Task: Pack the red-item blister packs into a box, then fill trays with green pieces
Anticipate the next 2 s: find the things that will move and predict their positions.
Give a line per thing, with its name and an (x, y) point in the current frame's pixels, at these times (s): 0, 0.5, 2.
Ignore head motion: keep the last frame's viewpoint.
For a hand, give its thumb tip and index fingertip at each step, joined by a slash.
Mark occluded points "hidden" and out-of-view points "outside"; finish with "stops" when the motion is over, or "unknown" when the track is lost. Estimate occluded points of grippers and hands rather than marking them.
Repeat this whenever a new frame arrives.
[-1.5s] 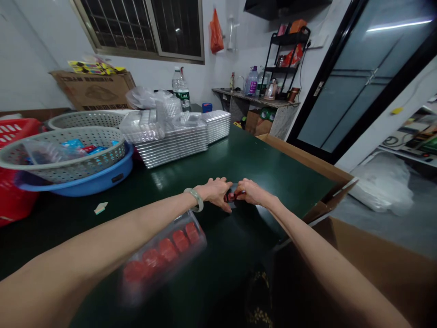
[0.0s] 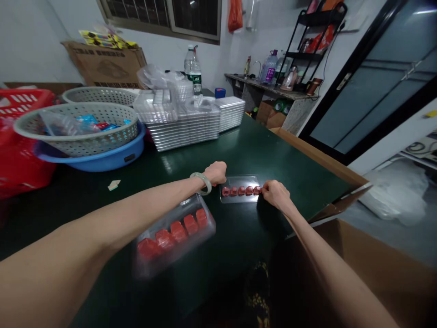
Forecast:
stack of red-item blister packs: (173, 237) (173, 237) (177, 259)
red-item blister pack: (241, 190) (230, 195) (180, 242)
left hand: (221, 184)/(222, 182) (196, 185)/(201, 182) (184, 282)/(190, 215)
right hand: (264, 190)/(262, 192) (265, 191)/(265, 196) (210, 218)/(212, 232)

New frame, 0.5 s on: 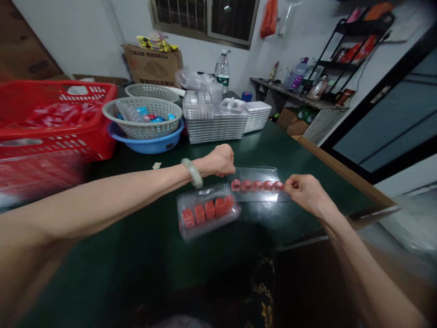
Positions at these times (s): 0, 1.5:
stack of red-item blister packs: (208, 211) (208, 229)
red-item blister pack: (257, 185) (212, 215)
left hand: (229, 172)/(232, 171) (214, 246)/(220, 197)
right hand: (288, 187)/(287, 192) (237, 202)/(235, 215)

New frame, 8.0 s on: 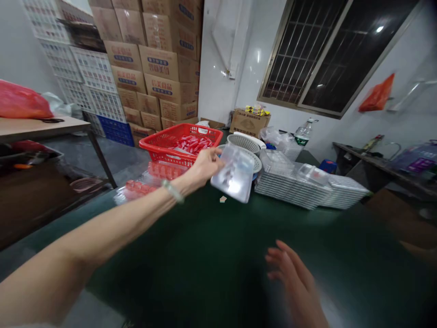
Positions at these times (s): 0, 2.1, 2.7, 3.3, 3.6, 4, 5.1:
stack of clear plastic trays: (233, 174) hidden (163, 235) (186, 250) (184, 252) (183, 252) (123, 261)
right hand: (283, 254)/(278, 244) (209, 166)/(210, 168) (157, 257)/(157, 269) (173, 271)/(175, 290) (176, 270)/(178, 287) (173, 273)/(174, 288) (200, 218)/(200, 218)

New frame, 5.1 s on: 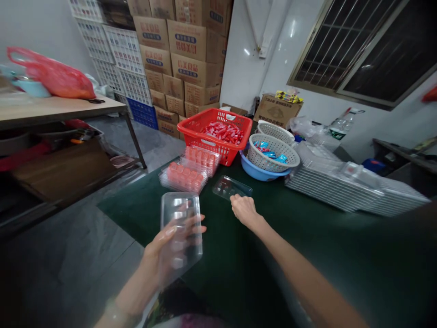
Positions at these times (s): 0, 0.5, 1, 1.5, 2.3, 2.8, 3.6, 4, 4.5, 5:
stack of clear plastic trays: (181, 232) (218, 230) (222, 231) (220, 230) (223, 232) (224, 230) (163, 228) (209, 230) stops
clear plastic tray: hidden hidden hidden hidden hidden hidden (217, 207) (230, 206) stops
left hand: (175, 225)/(188, 207) (213, 220)/(231, 220) (213, 219)/(234, 225) (219, 219)/(232, 222) (213, 217)/(238, 231) (231, 227)/(234, 220) (156, 227)/(174, 202) (191, 222)/(224, 221) (195, 220)/(230, 223) (216, 229)/(218, 216)
right hand: (235, 204)/(233, 203) (215, 243)/(219, 252) (215, 245)/(224, 253) (217, 244)/(221, 256) (219, 245)/(217, 254) (222, 244)/(230, 255) (214, 226)/(214, 226) (196, 256)/(198, 262) (203, 250)/(202, 261) (207, 249)/(215, 262)

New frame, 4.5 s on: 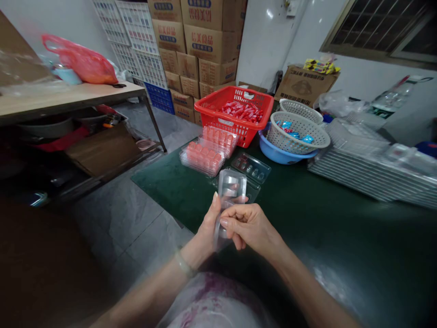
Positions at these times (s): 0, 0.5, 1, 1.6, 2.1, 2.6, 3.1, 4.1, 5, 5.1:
stack of clear plastic trays: (230, 202) (229, 200) (123, 181) (226, 199) (232, 199) (232, 200) (233, 199) (226, 204) (258, 207) (258, 207)
clear plastic tray: hidden hidden (211, 210) (216, 197) stops
left hand: (215, 193)/(248, 199) (234, 201)/(236, 191) (127, 176)/(133, 164) (216, 191)/(236, 188) (219, 192)/(239, 189) (221, 192)/(240, 189) (227, 195)/(239, 190) (224, 198)/(235, 183) (243, 195)/(264, 196) (243, 196)/(263, 196)
right hand: (222, 219)/(222, 228) (226, 218)/(234, 229) (219, 235)/(214, 239) (216, 221)/(220, 226) (223, 217)/(221, 224) (224, 216)/(228, 229) (226, 218)/(232, 229) (292, 195)/(287, 194) (249, 221)/(252, 235) (249, 221)/(252, 236)

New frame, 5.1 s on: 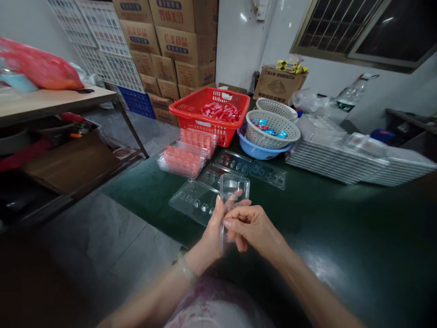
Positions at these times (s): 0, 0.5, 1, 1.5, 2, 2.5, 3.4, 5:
stack of clear plastic trays: (234, 205) (235, 206) (283, 225) (342, 248) (296, 243) (267, 223) (249, 219) hidden
clear plastic tray: hidden hidden (251, 226) (268, 201) (269, 194) stops
left hand: (218, 196)/(241, 194) (235, 202)/(241, 195) (240, 213)/(242, 214) (264, 193)/(263, 198) (291, 219)/(279, 205) (246, 210)/(271, 210) (234, 211)/(250, 206) unknown
right hand: (225, 219)/(229, 234) (232, 220)/(239, 228) unknown

